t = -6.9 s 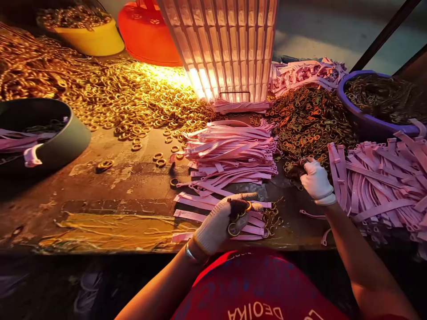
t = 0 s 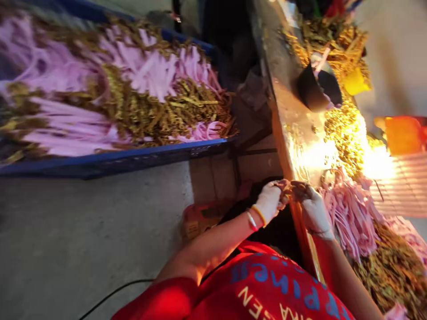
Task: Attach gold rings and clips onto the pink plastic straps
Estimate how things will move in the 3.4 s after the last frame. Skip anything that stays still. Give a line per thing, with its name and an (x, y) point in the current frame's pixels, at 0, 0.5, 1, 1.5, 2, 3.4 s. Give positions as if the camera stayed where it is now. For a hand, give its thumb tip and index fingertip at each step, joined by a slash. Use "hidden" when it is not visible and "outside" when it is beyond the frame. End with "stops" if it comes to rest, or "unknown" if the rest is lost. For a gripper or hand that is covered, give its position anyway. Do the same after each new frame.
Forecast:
handful of gold rings: (291, 189) (315, 200) (314, 211) hidden hidden (346, 276)
left hand: (291, 181)/(288, 186) (308, 197)/(301, 202) (323, 210)/(312, 217) (352, 239)/(335, 235) (366, 259)/(352, 258) (328, 246)/(324, 247)
right hand: (293, 190)/(291, 186) (314, 199)/(308, 193) (321, 215)/(311, 212) (334, 237)/(334, 244) unknown

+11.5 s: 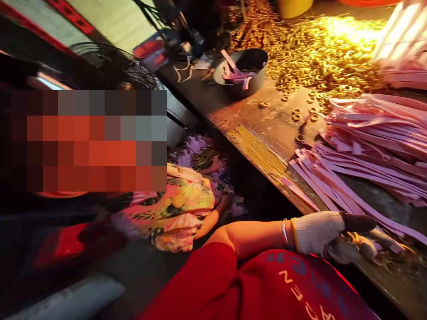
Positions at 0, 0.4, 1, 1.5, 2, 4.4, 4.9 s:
handful of gold rings: (357, 243) (318, 190) (364, 196) (424, 205) (385, 215) hidden (402, 224)
left hand: (374, 221)/(398, 245) (325, 180)/(332, 180) (362, 183)/(364, 178) (378, 194)/(370, 202) (395, 207)/(368, 213) (406, 231)/(417, 228) (398, 222)/(384, 228)

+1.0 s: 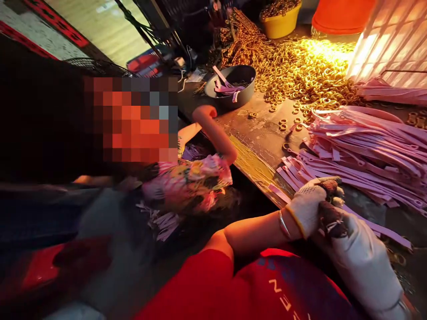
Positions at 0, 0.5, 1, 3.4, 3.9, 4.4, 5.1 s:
handful of gold rings: (340, 201) (387, 207) (361, 218) hidden (377, 226) (382, 234) (359, 205)
pink plastic strap: hidden hidden hidden (375, 176) (379, 178) (372, 177) (389, 219)
left hand: (340, 189)/(341, 184) (350, 199)/(345, 206) (365, 210)/(344, 217) (377, 232)/(386, 229) (369, 224)/(360, 230) (361, 215)/(363, 220) (382, 198)/(383, 204)
right hand: (324, 225)/(326, 206) (370, 206)/(367, 195) (347, 223)/(352, 227) unknown

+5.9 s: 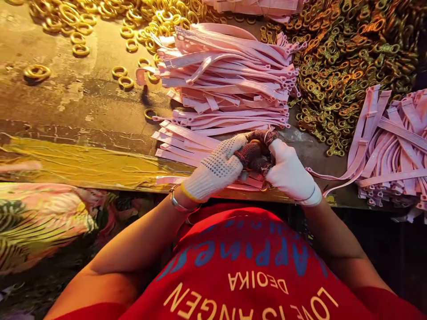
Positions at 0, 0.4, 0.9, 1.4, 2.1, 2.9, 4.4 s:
handful of gold rings: (262, 147) (267, 141) (261, 152) (279, 139) (263, 155) (260, 161) (233, 160)
pink plastic strap: hidden hidden hidden hidden (210, 132) (221, 131) hidden
gold metal clip: (268, 135) (275, 145) (267, 144) hidden hidden hidden hidden
left hand: (263, 147)/(266, 142) (255, 155)/(249, 160) (257, 145)/(248, 161) (264, 93)/(267, 93) (259, 161)/(246, 173) (255, 173)/(252, 182) (231, 127)/(253, 144)
right hand: (243, 160)/(242, 146) (256, 148)/(261, 139) (255, 163)/(264, 165) (279, 146)/(275, 151) (267, 164)/(263, 159) (265, 173)/(263, 169) (282, 141)/(274, 131)

